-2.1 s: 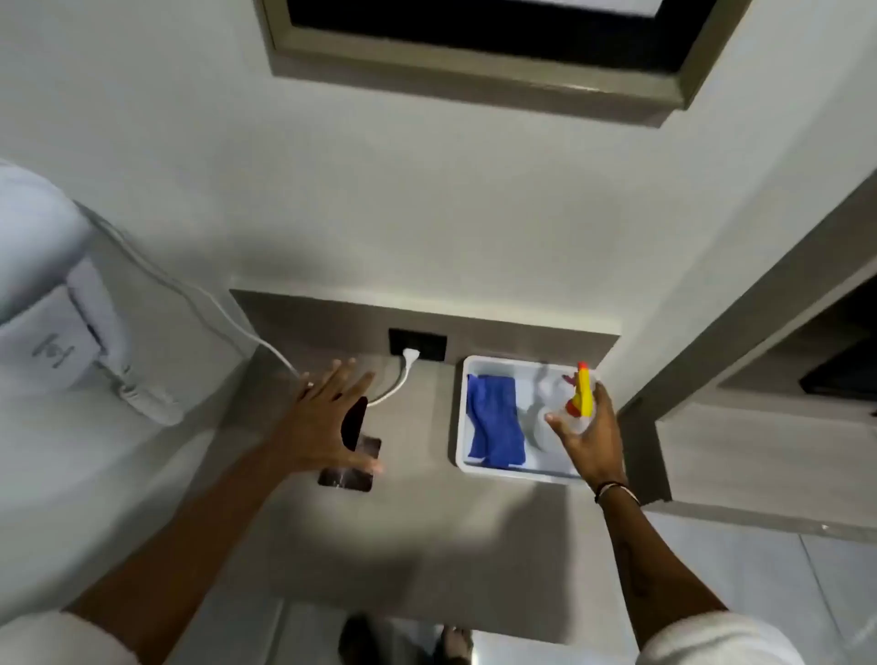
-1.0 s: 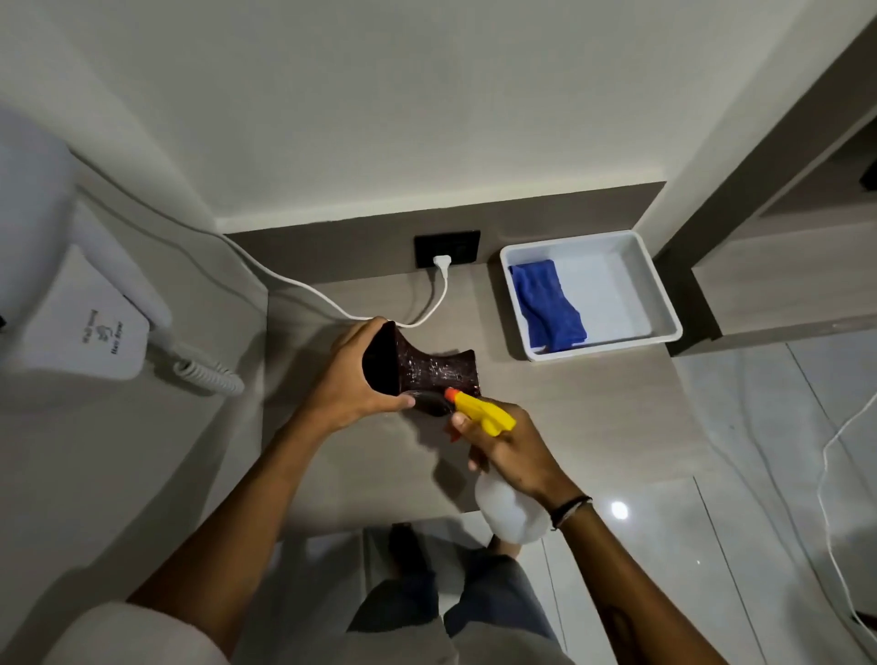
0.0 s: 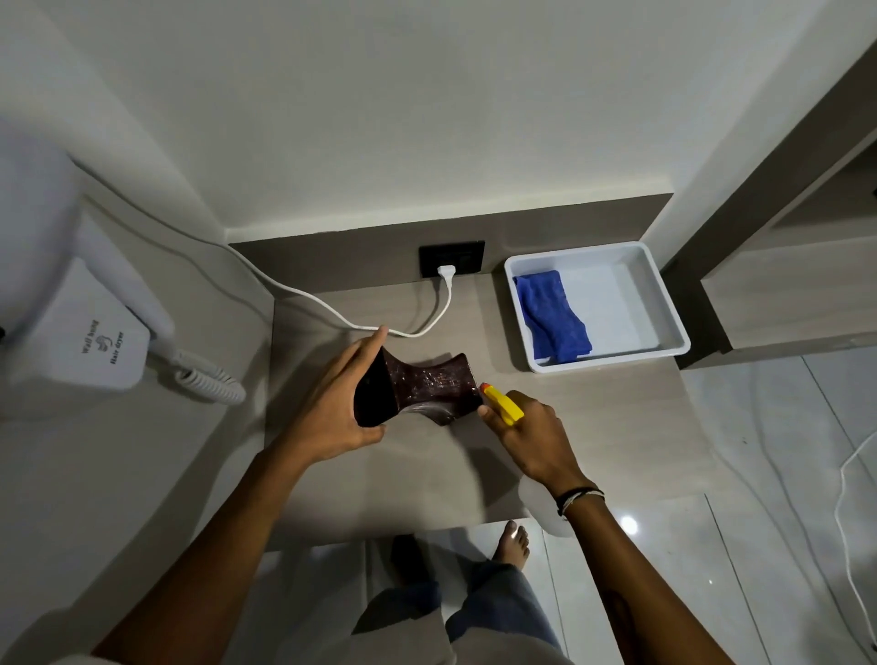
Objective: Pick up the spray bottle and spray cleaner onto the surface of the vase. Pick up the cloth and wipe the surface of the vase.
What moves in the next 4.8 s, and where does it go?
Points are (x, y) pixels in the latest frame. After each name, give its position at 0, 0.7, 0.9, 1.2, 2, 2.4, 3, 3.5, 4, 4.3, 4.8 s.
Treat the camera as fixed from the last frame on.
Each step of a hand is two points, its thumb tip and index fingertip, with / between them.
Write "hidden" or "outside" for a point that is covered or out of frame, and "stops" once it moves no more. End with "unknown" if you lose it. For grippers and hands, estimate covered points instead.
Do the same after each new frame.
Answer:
dark red vase: (418, 387) (417, 379) (416, 378) (418, 377) (428, 373) (422, 386) (432, 391) (447, 368) stops
spray bottle with yellow head: (532, 466) (508, 460) (515, 436) (548, 455) (548, 448) (506, 459) (570, 437) (626, 288) stops
left hand: (386, 432)/(385, 327) (412, 408)/(378, 353) (404, 430)/(366, 349) (403, 423)/(371, 361) (420, 425)/(392, 343) (398, 385)/(379, 383) (401, 377)/(379, 388) (455, 411)/(424, 336) (460, 408)/(432, 327) (460, 407)/(430, 332) (462, 400)/(427, 323)
right hand: (482, 404)/(500, 423) (445, 411)/(445, 405) (467, 399)/(474, 399) (495, 396)/(510, 406) (497, 402)/(514, 411) (448, 425)/(469, 429) (534, 401)/(544, 402) (641, 269)/(650, 243) (632, 258)/(668, 231) (533, 317)/(536, 274) (535, 319)/(526, 283)

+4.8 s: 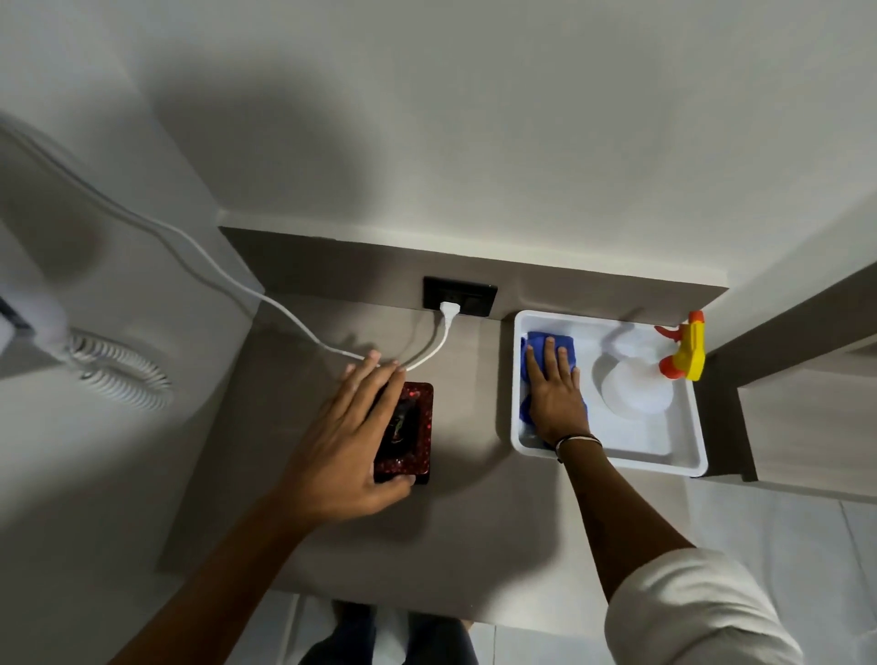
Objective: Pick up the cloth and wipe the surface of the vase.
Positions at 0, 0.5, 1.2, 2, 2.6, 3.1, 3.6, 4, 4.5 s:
dark red vase: (407, 433) (376, 443) (337, 436) (368, 443) (380, 454) (375, 447) (416, 457) (381, 447) (391, 455)
blue cloth: (545, 373) (546, 436) (386, 443) (461, 492) (475, 468) (420, 443) (362, 432) (475, 511) (464, 483)
left hand: (414, 475)/(400, 372) (355, 477)/(365, 386) (319, 479)/(333, 388) (333, 447)/(332, 380) (342, 500)/(356, 410) (355, 487)/(361, 420) (352, 482)/(359, 407) (358, 465)/(341, 418) (353, 520)/(363, 389)
right hand: (535, 386)/(536, 343) (562, 447)/(574, 395) (374, 501)/(391, 421) (474, 497)/(486, 441) (490, 476)/(500, 423) (405, 497)/(417, 426) (373, 498)/(363, 423) (489, 514)/(498, 457) (476, 504)/(498, 446)

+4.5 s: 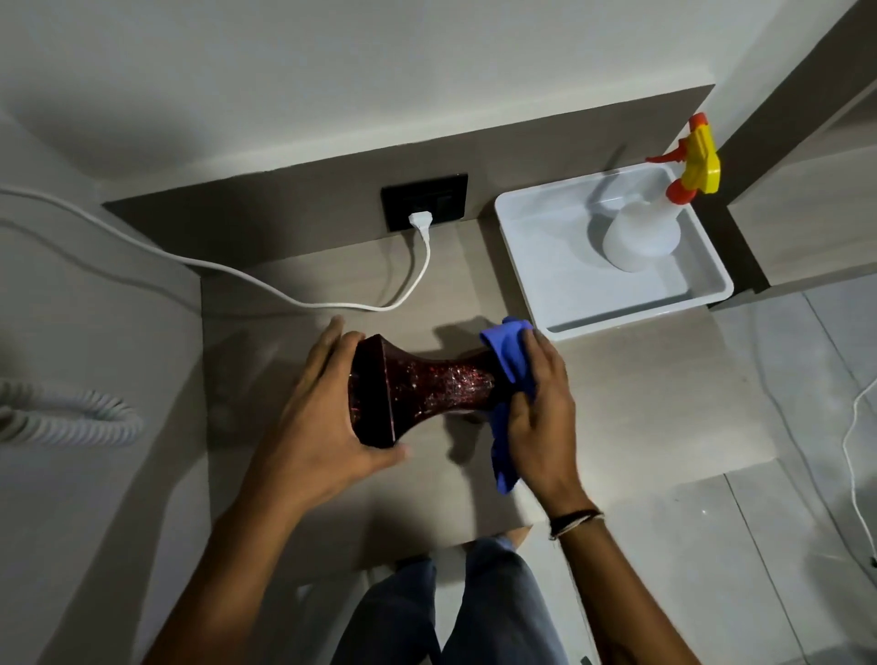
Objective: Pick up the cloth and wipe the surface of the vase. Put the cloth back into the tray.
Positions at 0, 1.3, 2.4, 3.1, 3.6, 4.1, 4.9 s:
dark red vase: (428, 387) (424, 387) (426, 386) (415, 382) (453, 377) (464, 348) (465, 349)
blue cloth: (506, 391) (488, 368) (498, 382) (447, 375) (524, 373) (594, 311) (549, 259)
left hand: (416, 468)/(365, 329) (403, 451)/(374, 365) (408, 434)/(380, 327) (415, 426)/(391, 349) (437, 433)/(399, 328) (508, 423)/(440, 307) (515, 358)/(443, 294)
right hand: (530, 404)/(531, 338) (507, 422)/(492, 355) (512, 413)/(512, 344) (454, 456)/(447, 364) (554, 416)/(539, 354) (639, 354)/(613, 285) (538, 278)/(551, 228)

